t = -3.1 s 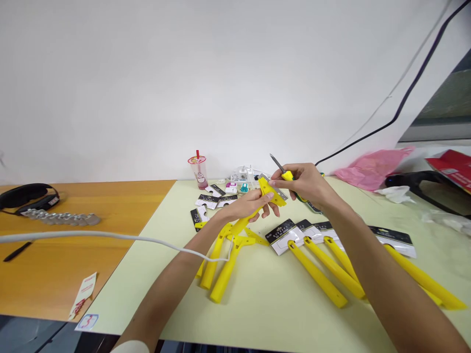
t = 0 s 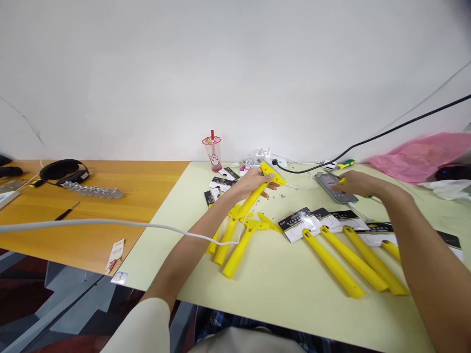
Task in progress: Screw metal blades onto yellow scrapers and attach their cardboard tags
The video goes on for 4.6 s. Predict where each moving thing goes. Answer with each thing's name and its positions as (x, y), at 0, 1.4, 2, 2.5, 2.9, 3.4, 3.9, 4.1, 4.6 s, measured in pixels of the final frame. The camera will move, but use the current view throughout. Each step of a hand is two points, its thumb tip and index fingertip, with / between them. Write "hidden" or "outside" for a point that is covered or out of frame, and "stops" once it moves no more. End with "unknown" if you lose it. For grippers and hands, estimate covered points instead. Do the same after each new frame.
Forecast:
yellow scraper with metal blade: (258, 192) (256, 192) (255, 190) (256, 188) (256, 187) (257, 187) (258, 185) (256, 181) (266, 182)
green and yellow screwdriver: (343, 181) (291, 192) (294, 189) (293, 192) (293, 193) (292, 193) (295, 185) (304, 178) (314, 167)
left hand: (280, 174)/(278, 181) (281, 177)/(275, 182) (282, 174)/(275, 179) (283, 173)/(276, 179) (284, 172)/(277, 178) (286, 171)/(279, 177) (284, 167)/(278, 173) (277, 155)/(272, 161) (284, 159)/(279, 162)
right hand: (329, 187)/(342, 185) (283, 195)/(284, 198) (285, 191)/(286, 192) (283, 198)/(284, 197) (283, 197)/(285, 197) (283, 195)/(284, 197) (284, 184)/(287, 189) (287, 169)/(295, 177) (294, 158)/(298, 166)

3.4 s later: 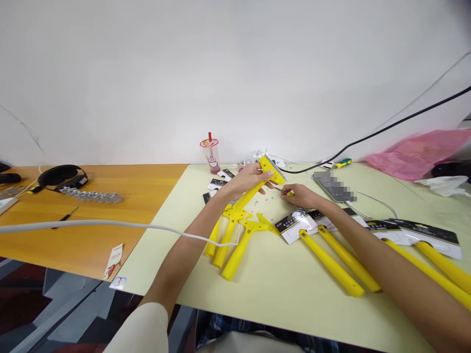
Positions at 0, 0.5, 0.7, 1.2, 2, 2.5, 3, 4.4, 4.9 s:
yellow scraper with metal blade: (255, 188) (255, 186) (254, 182) (263, 183) (271, 193) (271, 192) (261, 189) (248, 176) (249, 176)
green and yellow screwdriver: (290, 193) (293, 185) (301, 179) (310, 167) (300, 175) (310, 167) (314, 166) (279, 207) (281, 207)
left hand: (283, 172)/(276, 177) (281, 167)/(275, 173) (273, 156)/(269, 162) (280, 160)/(276, 163) (285, 173)/(284, 176) (283, 175)/(283, 177) (277, 167)/(277, 170) (260, 150)/(260, 154) (259, 151)/(259, 155)
right hand: (282, 196)/(283, 198) (282, 185)/(285, 190) (284, 170)/(292, 177) (290, 158)/(294, 166) (286, 173)/(289, 177) (289, 163)/(295, 168) (291, 164)/(297, 169) (278, 217)/(278, 216) (279, 217)/(279, 216)

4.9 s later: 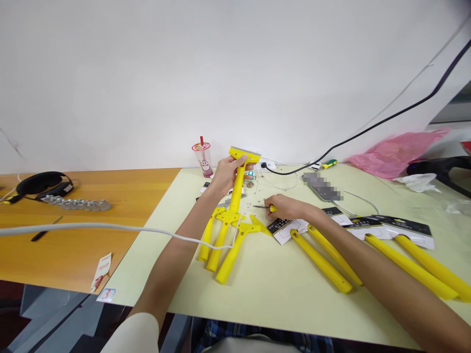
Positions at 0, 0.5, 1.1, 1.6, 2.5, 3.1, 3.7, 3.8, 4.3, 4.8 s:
yellow scraper with metal blade: (240, 178) (237, 183) (259, 206) (260, 207) (255, 199) (257, 199) (266, 180) (262, 173) (248, 161) (253, 161)
green and yellow screwdriver: (272, 208) (288, 188) (281, 182) (281, 183) (294, 182) (289, 185) (301, 179) (302, 177) (297, 176) (299, 170)
left hand: (249, 155)/(250, 158) (248, 160)/(247, 164) (284, 198)/(278, 200) (287, 198)/(279, 200) (282, 190)/(271, 187) (283, 193)/(276, 186) (265, 184)/(285, 177) (261, 179)/(279, 170) (251, 164)/(269, 145) (248, 168)/(271, 151)
right hand: (271, 218)/(271, 217) (280, 195)/(283, 194) (271, 186)/(273, 186) (270, 186)/(275, 186) (270, 173)/(282, 185) (266, 184)/(279, 189) (280, 160)/(292, 174) (282, 157)/(291, 171) (287, 181)/(285, 176) (292, 171)/(296, 168)

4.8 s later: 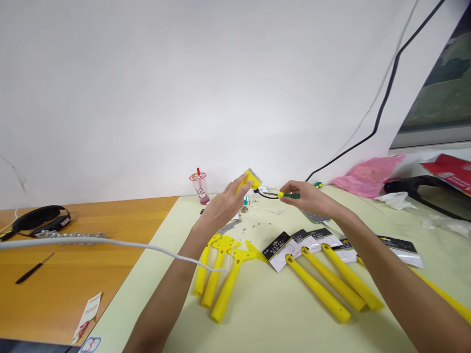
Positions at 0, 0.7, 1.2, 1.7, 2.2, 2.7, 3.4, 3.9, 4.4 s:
yellow scraper with metal blade: (241, 190) (266, 203) (263, 203) (254, 198) (234, 195) (233, 197) (234, 195) (236, 196) (234, 225)
green and yellow screwdriver: (283, 195) (296, 181) (292, 182) (293, 182) (285, 197) (286, 205) (284, 209) (283, 205) (279, 198)
left hand: (238, 196)/(255, 181) (257, 207)/(280, 203) (252, 208)/(277, 205) (256, 204)/(266, 197) (238, 186)/(238, 176) (237, 188)/(237, 175) (239, 190)/(234, 177) (241, 190)/(236, 177) (240, 216)/(236, 208)
right hand: (278, 197)/(281, 193) (272, 195)/(291, 194) (269, 194)/(288, 192) (278, 178)/(285, 195) (281, 199)/(287, 198) (284, 205)/(285, 205) (281, 210)/(283, 209) (281, 204)/(283, 204) (277, 198)/(280, 194)

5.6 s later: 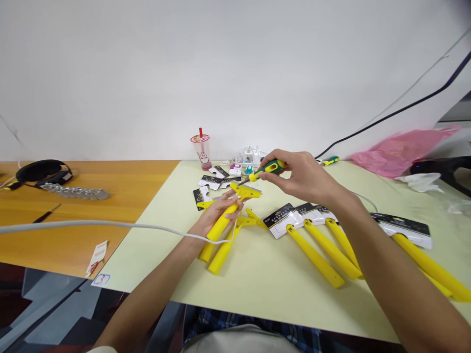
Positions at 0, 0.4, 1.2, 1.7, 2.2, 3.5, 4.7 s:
green and yellow screwdriver: (261, 173) (260, 174) (262, 174) (261, 175) (257, 176) (251, 175) (252, 175)
right hand: (258, 174)/(261, 169) (259, 175)/(261, 170) (260, 176)/(263, 171) (260, 176)/(263, 171) (256, 179)/(260, 172) (247, 179)/(247, 166) (246, 179)/(251, 167)

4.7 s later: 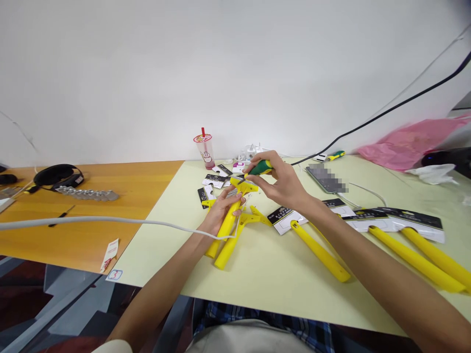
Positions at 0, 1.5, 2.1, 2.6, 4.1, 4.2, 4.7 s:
yellow scraper with metal blade: (235, 204) (239, 207) (237, 207) (237, 205) (234, 109) stops
green and yellow screwdriver: (254, 172) (256, 170) (252, 174) (253, 176) (302, 211) stops
left hand: (244, 195)/(237, 185) (246, 197)/(238, 188) (245, 196)/(236, 188) (245, 195)/(237, 187) (228, 107)/(226, 92) (229, 107)/(227, 92) (229, 102)/(230, 90)
right hand: (248, 176)/(253, 164) (245, 178)/(254, 158) (245, 182)/(248, 168) (245, 184)/(247, 170) (305, 203)/(315, 197) (306, 203)/(315, 197) (310, 194)/(318, 187)

